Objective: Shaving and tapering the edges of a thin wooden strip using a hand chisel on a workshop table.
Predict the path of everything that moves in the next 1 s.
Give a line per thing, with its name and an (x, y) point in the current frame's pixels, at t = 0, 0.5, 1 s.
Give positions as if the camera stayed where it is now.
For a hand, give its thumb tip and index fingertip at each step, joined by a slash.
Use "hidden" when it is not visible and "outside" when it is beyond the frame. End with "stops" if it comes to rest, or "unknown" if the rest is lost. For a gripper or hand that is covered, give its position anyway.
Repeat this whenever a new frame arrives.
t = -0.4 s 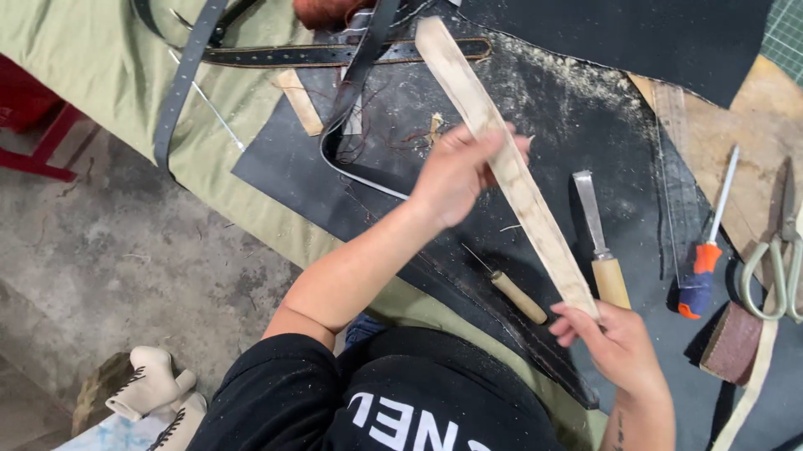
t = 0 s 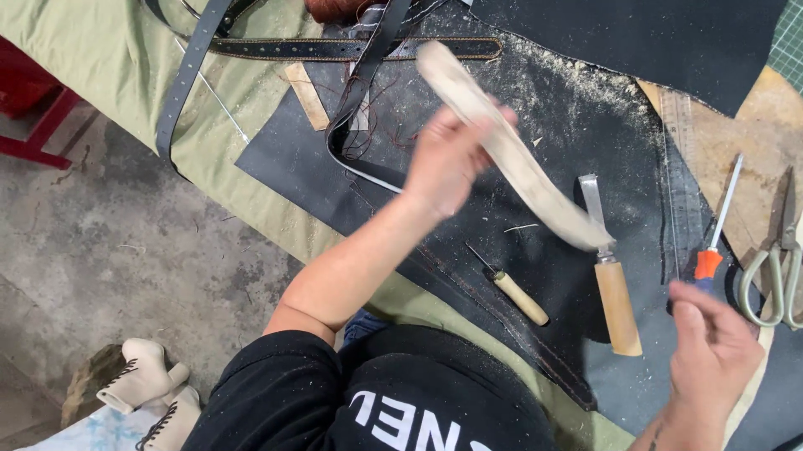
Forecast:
thin pale wooden strip: (508, 153) (511, 196) (516, 185)
left hand: (495, 120)/(498, 107) (496, 131)/(496, 101) (508, 138)/(508, 113)
right hand: (686, 303)/(680, 284) (564, 307)/(555, 303) (540, 295)/(537, 314)

